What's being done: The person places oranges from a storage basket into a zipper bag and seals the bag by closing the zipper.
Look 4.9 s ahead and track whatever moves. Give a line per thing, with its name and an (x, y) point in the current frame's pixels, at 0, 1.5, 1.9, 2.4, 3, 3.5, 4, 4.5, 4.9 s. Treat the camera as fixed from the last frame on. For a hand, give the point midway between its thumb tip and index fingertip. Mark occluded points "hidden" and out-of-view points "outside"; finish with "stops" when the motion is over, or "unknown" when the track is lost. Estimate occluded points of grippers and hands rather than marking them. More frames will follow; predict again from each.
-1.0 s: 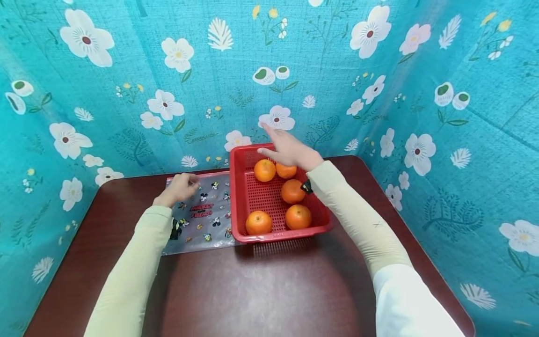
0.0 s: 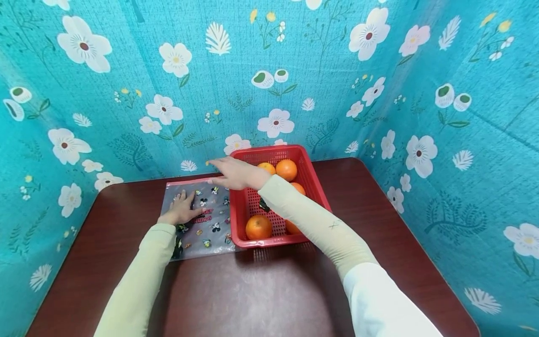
clear printed zipper bag: (202, 217) (195, 239) (185, 233) (165, 232) (159, 227) (170, 217) (177, 219) (183, 217) (183, 216)
left hand: (202, 200) (184, 215) (172, 207) (163, 203) (161, 198) (174, 189) (191, 180) (188, 175) (183, 175)
right hand: (212, 172) (199, 188) (195, 184) (207, 184) (204, 193) (194, 189) stops

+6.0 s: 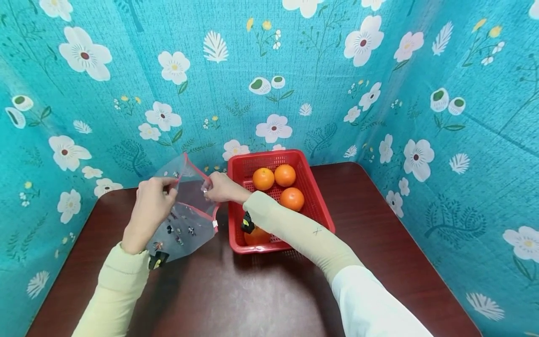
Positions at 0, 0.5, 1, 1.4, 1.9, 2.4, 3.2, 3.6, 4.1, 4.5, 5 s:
left hand: (180, 186) (170, 177) (147, 179) (169, 180) (183, 181) (183, 180) stops
right hand: (208, 193) (209, 194) (221, 200) (213, 199) (214, 195) (215, 194) (224, 189) (246, 208) (256, 225) (254, 231) (256, 237)

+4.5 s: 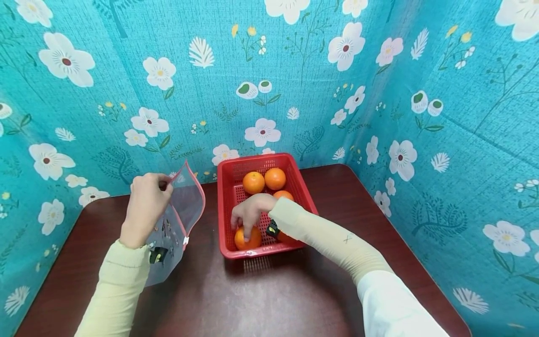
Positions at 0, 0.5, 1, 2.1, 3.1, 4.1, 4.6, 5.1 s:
orange: (248, 238) (248, 239) (250, 238) (240, 216) (211, 185) (205, 196) (206, 198) (202, 202)
right hand: (244, 235) (247, 240) (248, 241) (240, 219) (210, 185) (204, 200) (205, 202) (201, 204)

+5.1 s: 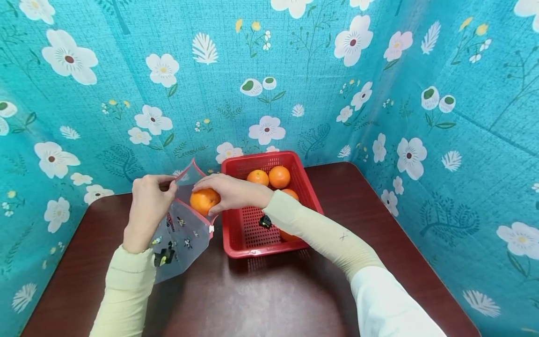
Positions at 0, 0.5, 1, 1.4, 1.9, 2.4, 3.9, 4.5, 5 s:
orange: (205, 201) (170, 231) (173, 230) stops
orange: (291, 233) (291, 233) (291, 233) (291, 233) (291, 233) (291, 233) (281, 223) (271, 218) (267, 215)
left hand: (181, 182) (175, 184) (175, 186) (173, 191) stops
right hand: (204, 203) (205, 200) (218, 199) (236, 202) (265, 213) (279, 222) (278, 224) (269, 219) (266, 217)

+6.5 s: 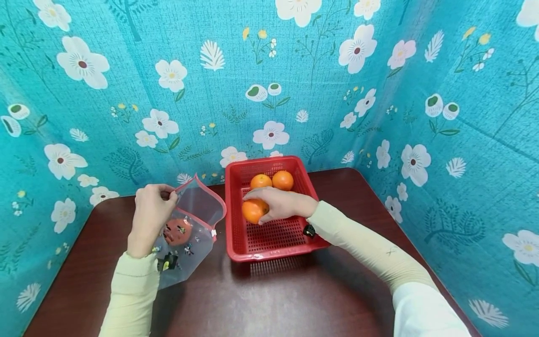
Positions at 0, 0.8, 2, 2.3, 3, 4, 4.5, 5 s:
orange: (255, 211) (242, 204) (221, 204) (218, 209) (207, 217) (183, 247) stops
right hand: (255, 213) (242, 206) (219, 206) (216, 209) (207, 219) (220, 216) (242, 211) (264, 209)

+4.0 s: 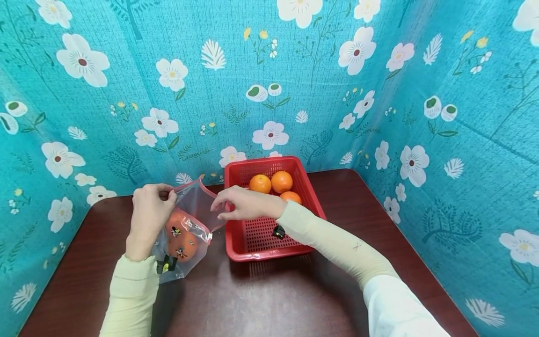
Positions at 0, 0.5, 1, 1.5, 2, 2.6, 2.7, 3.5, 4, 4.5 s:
orange: (290, 201) (290, 201) (290, 201) (291, 206) (288, 204) (288, 204) (288, 202) (283, 197) (281, 198) (276, 198)
right hand: (220, 216) (242, 211) (264, 208) (281, 210) (286, 205) (288, 204) (288, 204) (287, 200) (284, 200) (280, 198)

